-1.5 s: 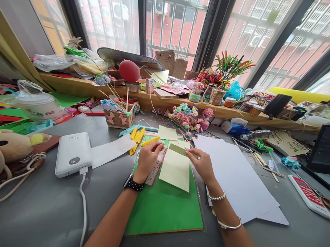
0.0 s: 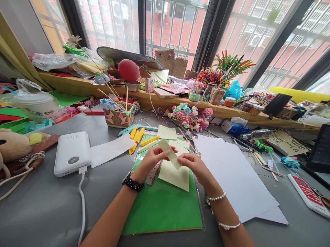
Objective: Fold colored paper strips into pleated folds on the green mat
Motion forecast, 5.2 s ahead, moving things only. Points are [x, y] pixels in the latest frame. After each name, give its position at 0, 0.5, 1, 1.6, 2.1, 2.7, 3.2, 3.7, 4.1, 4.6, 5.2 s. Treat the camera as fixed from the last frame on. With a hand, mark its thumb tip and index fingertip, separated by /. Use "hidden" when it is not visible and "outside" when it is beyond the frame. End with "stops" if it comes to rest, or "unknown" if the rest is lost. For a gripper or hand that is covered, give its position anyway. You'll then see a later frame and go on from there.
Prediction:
pale yellow paper strip: [170, 154] [177, 156] [176, 158] [175, 157] [176, 158] [177, 155] [175, 155] [178, 153] [176, 157] [181, 153] [178, 152]
left hand: [171, 151]/[175, 149] [172, 155]/[175, 156] [171, 154]/[174, 156] [169, 151]/[171, 152] [171, 153]/[173, 154] [169, 152]/[171, 153] [171, 153]/[174, 150] [169, 153]/[172, 153] [172, 155]/[175, 156] [165, 148]/[167, 147] [169, 153]/[172, 152]
right hand: [178, 159]/[175, 164] [183, 155]/[181, 155] [182, 155]/[180, 155] [182, 155]/[180, 156] [183, 155]/[180, 153] [191, 149]/[188, 149] [180, 156]/[178, 157] [192, 151]/[188, 150] [180, 156]/[176, 156] [185, 154]/[181, 155] [193, 150]/[190, 149]

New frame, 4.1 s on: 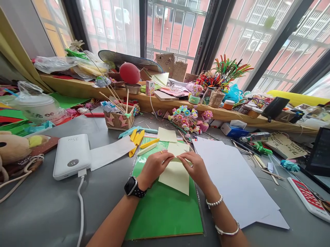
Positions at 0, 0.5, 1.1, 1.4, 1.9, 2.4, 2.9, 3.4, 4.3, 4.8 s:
pale yellow paper strip: [176, 159] [181, 156] [178, 155] [175, 159] [175, 159] [176, 150] [176, 155] [176, 158] stops
left hand: [172, 158]/[175, 158] [165, 151]/[168, 150] [170, 155]/[172, 155] [172, 157]/[173, 157] [171, 158]/[173, 157] [169, 151]/[171, 152] [178, 163]/[176, 150] [179, 162]/[178, 153] stops
right hand: [180, 158]/[176, 159] [185, 156]/[181, 157] [193, 152]/[190, 152] [179, 159]/[176, 160] [179, 159]/[175, 159] [185, 155]/[181, 155] [181, 158]/[180, 163] [179, 158]/[177, 162] [180, 157]/[180, 162] [181, 156]/[180, 163]

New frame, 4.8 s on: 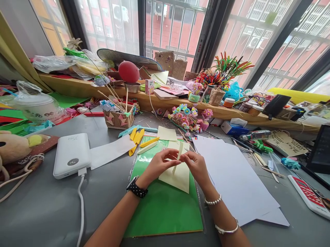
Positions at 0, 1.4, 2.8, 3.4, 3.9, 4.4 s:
pale yellow paper strip: [177, 158] [178, 159] [174, 170] [173, 169] [173, 174] [174, 176]
left hand: [180, 162]/[180, 154] [178, 158]/[180, 152] [173, 151]/[175, 157] [175, 155]/[176, 154] [178, 160]/[177, 153] [178, 161]/[176, 153]
right hand: [181, 155]/[180, 162] [185, 153]/[185, 148] [181, 159]/[173, 152] [181, 158]/[174, 152] [179, 158]/[178, 161] [178, 159]/[179, 162]

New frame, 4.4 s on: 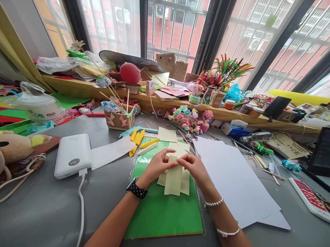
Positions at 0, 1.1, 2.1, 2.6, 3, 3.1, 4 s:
pale yellow paper strip: [174, 176] [169, 180] [169, 177] [175, 148] [173, 146] [176, 148] [177, 148]
left hand: [178, 162]/[176, 153] [180, 165]/[178, 155] [178, 161]/[176, 153] [173, 152]/[166, 145] [174, 155]/[169, 146] stops
right hand: [178, 159]/[179, 163] [179, 160]/[182, 168] [178, 157]/[183, 169] [186, 152]/[187, 155] [176, 160]/[178, 164] [174, 162]/[173, 164] [176, 162]/[174, 162]

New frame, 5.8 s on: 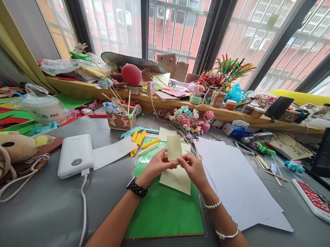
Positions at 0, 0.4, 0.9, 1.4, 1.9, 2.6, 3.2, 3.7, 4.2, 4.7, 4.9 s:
pale yellow paper strip: [174, 150] [172, 150] [168, 147] [167, 147] [171, 151] [178, 162] [176, 167] [175, 166] [175, 168] [173, 173] [173, 173]
left hand: [179, 163]/[176, 152] [179, 163]/[176, 154] [176, 157]/[173, 154] [176, 157]/[174, 151] [179, 162]/[177, 151] [182, 174]/[185, 158] [178, 159]/[179, 162] [175, 154]/[176, 157] [178, 160]/[180, 160] [180, 164]/[179, 165] [180, 165]/[179, 163]
right hand: [179, 158]/[179, 164] [179, 158]/[179, 166] [177, 160]/[176, 165] [176, 161]/[176, 165] [177, 161]/[180, 164] [183, 156]/[183, 157] [183, 157]/[181, 155] [183, 161]/[174, 152] [180, 158]/[179, 159] [178, 160]/[181, 165] [178, 161]/[181, 166]

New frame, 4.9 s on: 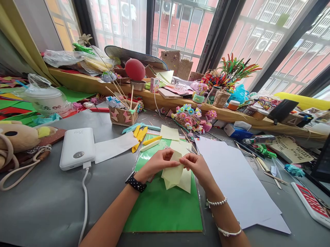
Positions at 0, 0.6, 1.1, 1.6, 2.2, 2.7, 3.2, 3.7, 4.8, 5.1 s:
pale yellow paper strip: [174, 170] [173, 168] [172, 169] [172, 171] [171, 170] [172, 173] [176, 146] [174, 146] [178, 144] [179, 145]
left hand: [182, 163]/[180, 161] [178, 160]/[176, 156] [180, 161]/[178, 159] [181, 164]/[179, 155] [179, 159]/[177, 151] [182, 167]/[181, 155] [180, 157]/[175, 145] [173, 150]/[167, 141] [177, 154]/[171, 144] [178, 156]/[172, 145]
right hand: [180, 159]/[182, 164] [180, 159]/[181, 164] [179, 159]/[181, 164] [181, 156]/[181, 163] [179, 158]/[181, 166] [180, 160]/[181, 166] [183, 154]/[184, 158] [183, 153]/[178, 158] [181, 159]/[178, 156] [183, 158]/[181, 156]

